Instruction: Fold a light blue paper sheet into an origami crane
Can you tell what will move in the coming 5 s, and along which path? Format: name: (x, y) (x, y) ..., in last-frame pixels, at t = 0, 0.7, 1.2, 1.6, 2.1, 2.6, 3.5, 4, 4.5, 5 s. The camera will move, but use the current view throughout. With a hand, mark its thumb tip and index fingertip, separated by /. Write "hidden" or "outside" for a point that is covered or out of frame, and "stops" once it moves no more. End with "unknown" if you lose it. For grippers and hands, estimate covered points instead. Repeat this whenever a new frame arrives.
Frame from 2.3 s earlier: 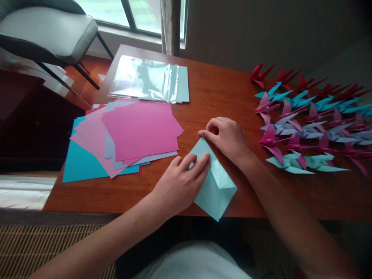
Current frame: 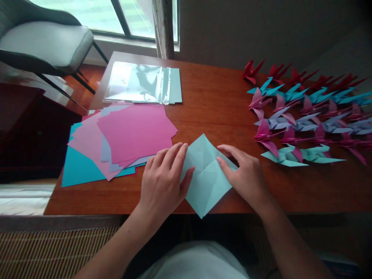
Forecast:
left hand: (191, 167)/(188, 145) (186, 155)/(186, 142) (194, 164)/(196, 144) (198, 175)/(204, 152) (216, 196)/(207, 156) (216, 197)/(208, 159) (217, 198)/(209, 159) (218, 197)/(209, 159) (218, 198)/(209, 159) (218, 201)/(208, 163)
right hand: (220, 158)/(217, 149) (229, 158)/(229, 148) (225, 157)/(224, 141) (216, 160)/(210, 152) (215, 159)/(207, 144) (213, 157)/(205, 142) (212, 152)/(207, 135) stops

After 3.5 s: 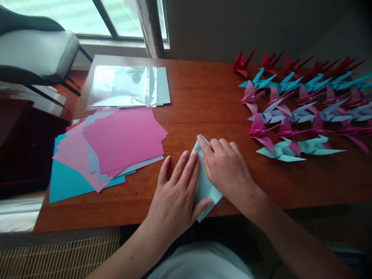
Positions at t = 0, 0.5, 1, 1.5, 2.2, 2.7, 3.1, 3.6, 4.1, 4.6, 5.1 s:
left hand: (213, 201)/(202, 161) (214, 201)/(202, 161) (213, 201)/(202, 162) (214, 205)/(202, 165) (213, 204)/(201, 165) (214, 203)/(201, 165) (214, 201)/(202, 165) (210, 194)/(202, 164) (197, 182)/(201, 164) (190, 184)/(196, 166) (197, 187)/(195, 165)
right hand: (206, 153)/(199, 136) (204, 152)/(200, 136) (204, 152)/(200, 135) (204, 151)/(200, 136) (191, 151)/(201, 137) (198, 136)/(205, 123) (201, 127)/(206, 122) (192, 150)/(194, 129) (207, 127)/(207, 124) (205, 147)/(205, 134) (192, 149)/(198, 131)

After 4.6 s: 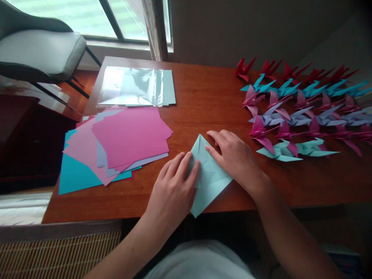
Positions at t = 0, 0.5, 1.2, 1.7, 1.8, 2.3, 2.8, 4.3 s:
left hand: (193, 181)/(199, 163) (200, 183)/(199, 163) (184, 169)/(191, 156) (185, 154)/(177, 132) (185, 153)/(176, 127) (189, 172)/(194, 160) (189, 169)/(193, 153) (189, 159)/(191, 140)
right hand: (208, 146)/(208, 134) (195, 148)/(201, 131) (202, 137)/(204, 126) (217, 156)/(219, 153) (216, 154)/(219, 153) (220, 149)/(221, 145) (216, 159)/(217, 153) (220, 172)/(209, 163)

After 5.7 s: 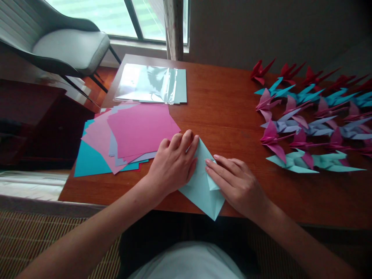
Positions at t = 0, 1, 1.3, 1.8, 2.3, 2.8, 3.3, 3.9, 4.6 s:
left hand: (196, 157)/(198, 136) (197, 179)/(208, 164) (197, 178)/(208, 162) (196, 179)/(207, 164) (196, 178)/(207, 163) (197, 179)/(207, 164) stops
right hand: (217, 177)/(206, 170) (220, 177)/(206, 170) (211, 196)/(206, 169) (211, 155)/(215, 157) (209, 150)/(213, 152) (198, 132)/(205, 134) (199, 138)/(208, 139) (212, 156)/(220, 151) (200, 129)/(204, 131)

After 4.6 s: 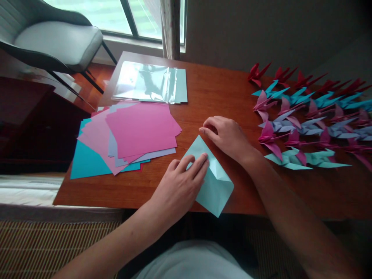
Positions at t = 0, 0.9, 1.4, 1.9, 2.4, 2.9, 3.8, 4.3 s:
left hand: (201, 178)/(209, 162) (198, 182)/(207, 169) (183, 164)/(184, 147) (185, 162)/(183, 149) (181, 161)/(176, 148) (197, 170)/(193, 159) (193, 174)/(196, 152) (192, 183)/(203, 155)
right hand: (201, 128)/(204, 131) (225, 153)/(218, 144) (215, 162)/(211, 154) (216, 164)/(213, 154) (216, 165)/(214, 155) (216, 165)/(214, 154) (211, 168)/(207, 154) (207, 169)/(205, 155)

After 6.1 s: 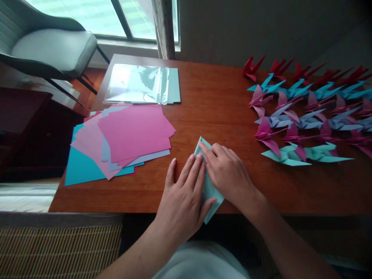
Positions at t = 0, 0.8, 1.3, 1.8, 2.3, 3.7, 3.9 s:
right hand: (206, 159)/(199, 144) (205, 158)/(199, 143) (205, 154)/(201, 136) (205, 155)/(199, 139) (205, 158)/(198, 142) (208, 153)/(196, 142) (210, 147)/(198, 135)

